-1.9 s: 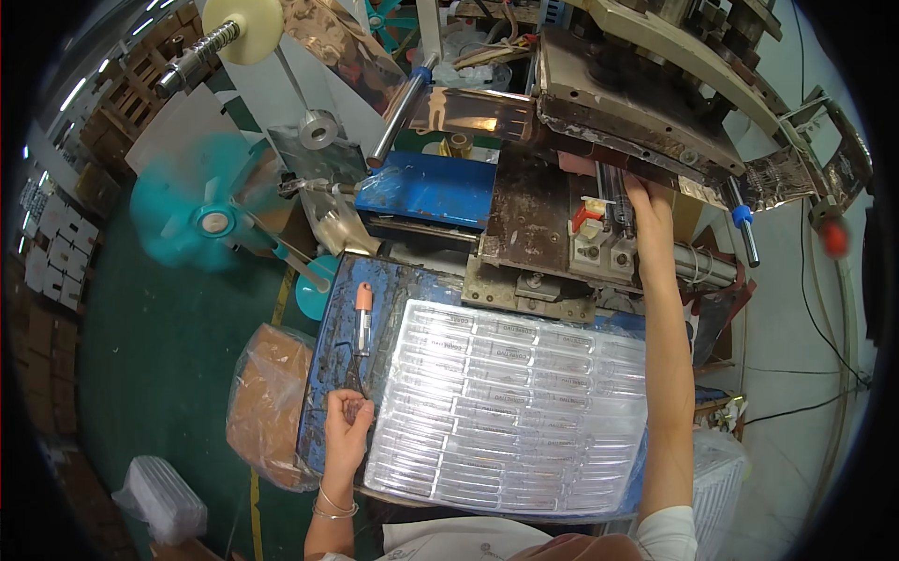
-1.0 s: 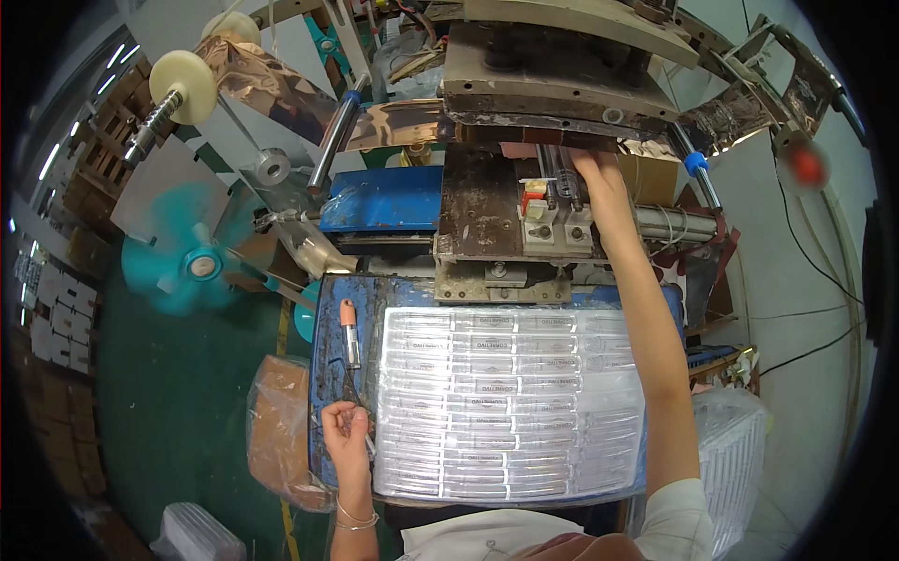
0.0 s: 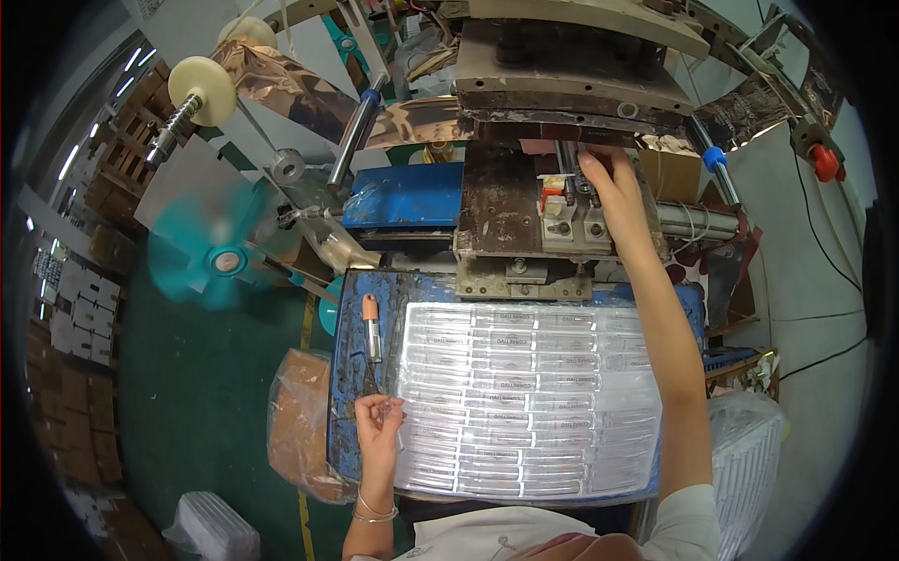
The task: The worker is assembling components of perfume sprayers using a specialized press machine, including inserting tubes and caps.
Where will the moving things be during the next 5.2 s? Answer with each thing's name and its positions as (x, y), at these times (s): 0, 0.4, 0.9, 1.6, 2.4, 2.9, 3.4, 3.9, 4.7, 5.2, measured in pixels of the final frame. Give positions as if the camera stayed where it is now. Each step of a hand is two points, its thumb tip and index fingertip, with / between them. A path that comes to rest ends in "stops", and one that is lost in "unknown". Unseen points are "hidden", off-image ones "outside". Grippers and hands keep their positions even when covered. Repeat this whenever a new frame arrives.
clear plastic tube: (582, 171) (583, 173) (535, 163) (535, 163) (599, 170) (515, 411) (526, 410) (529, 414) (538, 414) (568, 419)
clear plastic tube: hidden hidden hidden (705, 332) (651, 212) (588, 177) (588, 175) (576, 170) (575, 169) (584, 181)
left hand: (397, 410)/(385, 401) (390, 410)/(376, 399) (646, 402)/(659, 383) (517, 361)/(508, 331) (605, 223)/(615, 194) (506, 433)/(496, 407) (516, 431)/(508, 406) (519, 428)/(511, 402) (524, 428)/(518, 401) (553, 440)/(556, 414)
right hand: (586, 158)/(589, 150) (607, 162)/(607, 153) (675, 397)/(679, 385) (689, 358)/(691, 348) (656, 198)/(649, 182) (587, 151)/(591, 143) (601, 144)/(593, 135) (591, 144)/(591, 136) (590, 142)/(590, 131) (690, 245)/(688, 222)

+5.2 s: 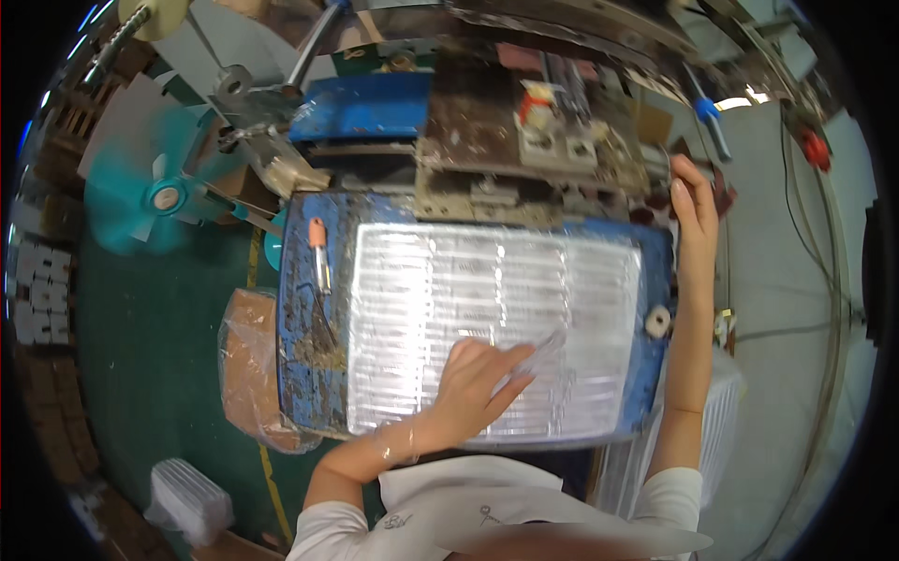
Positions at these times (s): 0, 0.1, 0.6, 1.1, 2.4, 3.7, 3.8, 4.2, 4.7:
clear plastic tube: (534, 356) (577, 356) hidden hidden hidden hidden hidden hidden hidden
clear plastic tube: (573, 90) (573, 90) (573, 90) (573, 90) (455, 336) (456, 330) (456, 336) (562, 328) (596, 375)
clear plastic tube: hidden hidden (602, 363) (648, 271) (578, 88) (579, 89) (585, 94) (575, 102) (575, 102)
left hand: (525, 377)/(529, 349) (570, 375)/(582, 350) (577, 345)/(596, 325) (505, 270)/(499, 238) (459, 365)/(450, 339) (459, 359)/(449, 330) (458, 361)/(451, 334) (548, 356)/(561, 326) (588, 377)/(610, 371)
right hand: (677, 185)/(675, 163) (701, 247)/(703, 224) (612, 381)/(614, 364) (667, 273)/(654, 253) (591, 65)/(584, 60) (594, 73)/(585, 62) (603, 73)/(592, 64) (684, 219)/(683, 197) (595, 404)/(601, 390)

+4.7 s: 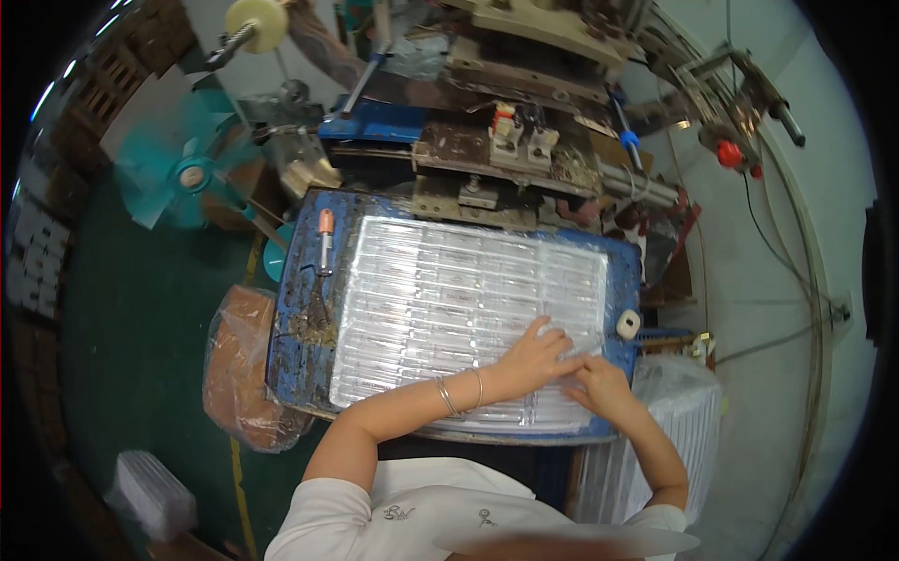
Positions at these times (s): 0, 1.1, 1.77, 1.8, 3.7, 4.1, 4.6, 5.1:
clear plastic tube: (539, 123) (578, 101) (476, 309) (477, 308) (472, 314) (479, 317) (517, 342) (557, 358)
clear plastic tube: (569, 381) (620, 169) (519, 96) (517, 94) (524, 98) (526, 102) (530, 113) (530, 113)
left hand: (558, 365)/(579, 358) (573, 126)/(580, 105) (457, 327)/(455, 299) (458, 328)/(456, 300) (458, 331)/(456, 305) (468, 337)/(466, 311) (502, 360)/(503, 333) (544, 370)/(565, 356)
right hand: (567, 396)/(572, 381) (641, 166)/(634, 160) (552, 88)/(559, 85) (553, 86)/(558, 82) (560, 93)/(554, 91) (557, 92)/(552, 90) (593, 127)/(589, 120) (648, 336)/(651, 319)

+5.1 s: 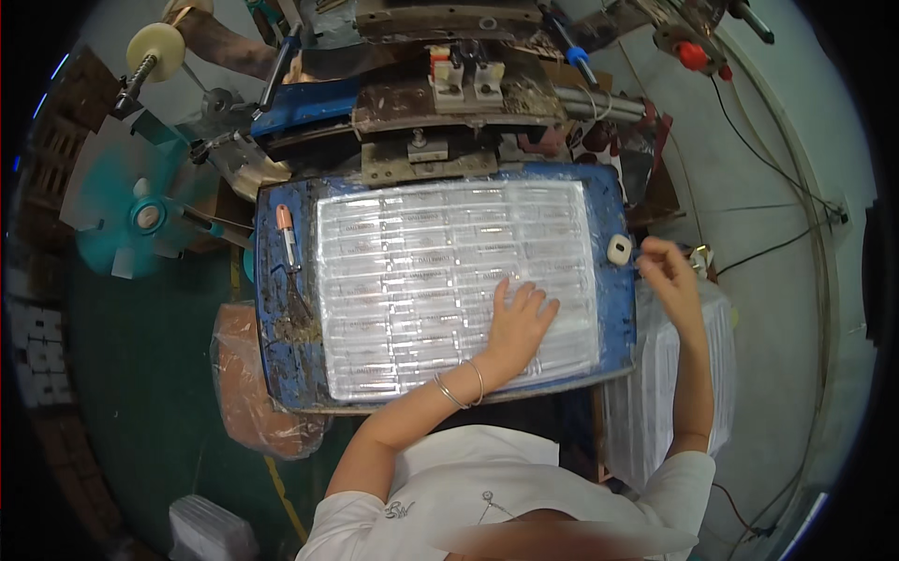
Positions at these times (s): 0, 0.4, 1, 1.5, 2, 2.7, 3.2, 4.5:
clear plastic tube: (475, 56) (475, 56) (475, 56) (501, 33) (450, 275) (469, 299) (461, 307) (454, 302)
clear plastic tube: hidden (564, 348) (631, 190) (567, 86) (456, 40) (459, 45) stops
left hand: (540, 321)/(558, 303) (578, 525)/(676, 471) (522, 204)/(513, 167) (521, 66)/(518, 46) (471, 303)/(457, 272) (490, 323)/(479, 292) (483, 325)/(474, 296) (473, 323)/(464, 296)
right hand: (642, 268)/(642, 249) (572, 357)/(570, 339) (641, 203)/(637, 194) (588, 77)/(581, 68) (481, 33)/(490, 32) (493, 31)/(490, 26) (499, 35)/(494, 28) (491, 32)/(488, 31)

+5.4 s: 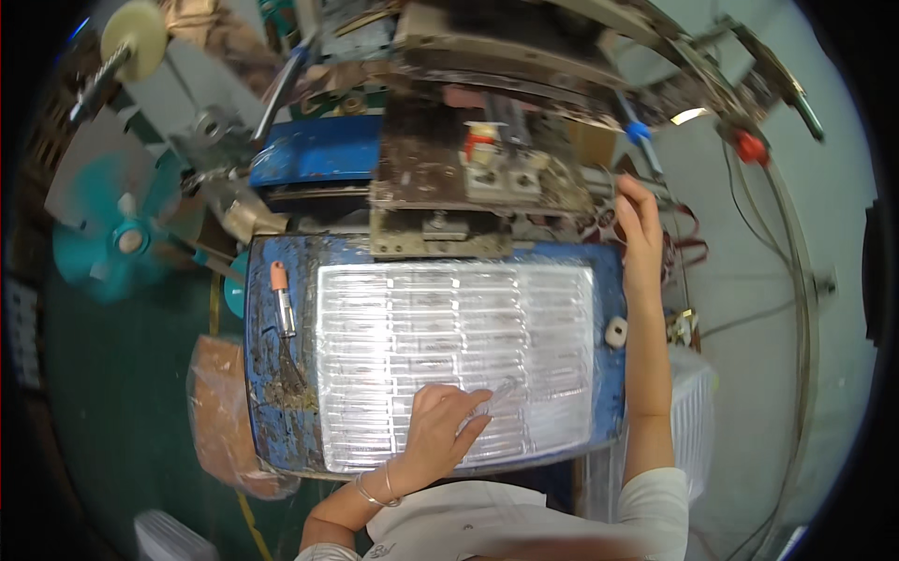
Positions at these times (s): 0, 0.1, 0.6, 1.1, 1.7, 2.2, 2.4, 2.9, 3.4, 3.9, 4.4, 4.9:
clear plastic tube: (490, 398) (514, 402) (561, 420) hidden hidden hidden hidden hidden hidden hidden hidden hidden
clear plastic tube: (515, 123) (515, 123) (515, 123) (515, 123) (517, 114) (510, 103) (510, 97) (480, 383) (450, 418) stops
clear plastic tube: hidden hidden hidden (607, 441) (654, 229) (543, 166) (540, 176) (448, 130) (420, 124) (447, 113) (444, 116) (440, 118)
left hand: (485, 420)/(489, 396) (504, 423)/(511, 401) (540, 423)/(567, 409) (533, 404)/(550, 376) (555, 162)/(546, 132) (541, 154)/(540, 127) (534, 154)/(533, 128) (478, 404)/(466, 376) (467, 431)/(450, 413) stops
right hand: (623, 202)/(620, 182) (667, 257)/(668, 240) (601, 423)/(607, 409) (602, 426)/(607, 406) (647, 205)/(637, 184) (608, 147)/(601, 134) (609, 151)/(601, 140) (533, 107)/(538, 100) (549, 97)/(538, 89) (547, 106)/(538, 98) stops

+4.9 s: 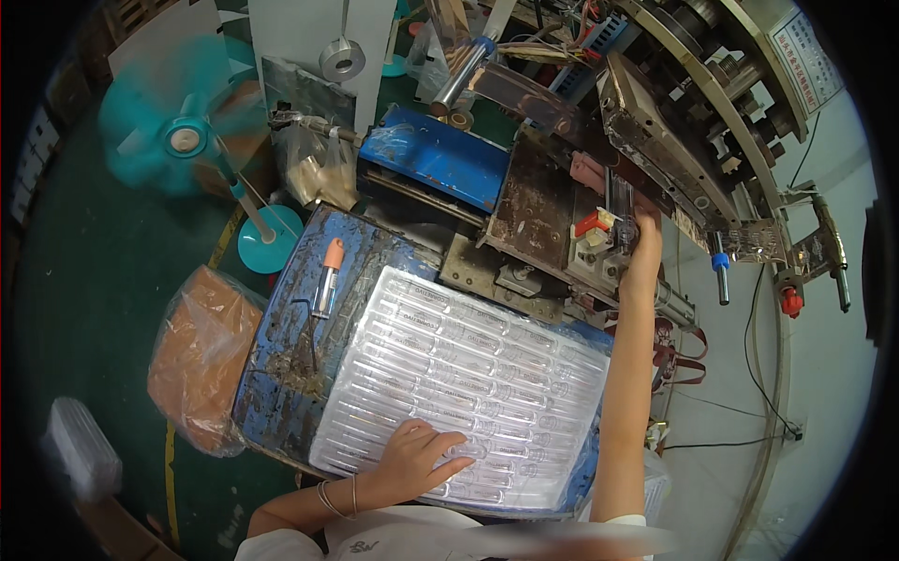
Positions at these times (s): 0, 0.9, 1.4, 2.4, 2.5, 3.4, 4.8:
clear plastic tube: (458, 450) (421, 498) (435, 511) (426, 477) (431, 482) (501, 487) hidden
clear plastic tube: (624, 213) (728, 371) (728, 371) (711, 282) (710, 288) (594, 519) hidden
left hand: (467, 464)/(459, 442) (435, 514)/(437, 499) (440, 520)/(442, 504) (422, 490)/(420, 468) (428, 494)/(426, 473) (493, 498)/(513, 491) outside
right hand: (642, 210)/(630, 195) (586, 440)/(586, 426) (547, 442)/(546, 433) (624, 211)/(627, 211) (614, 215)/(625, 212) (548, 480)/(543, 470) (557, 498)/(561, 490)

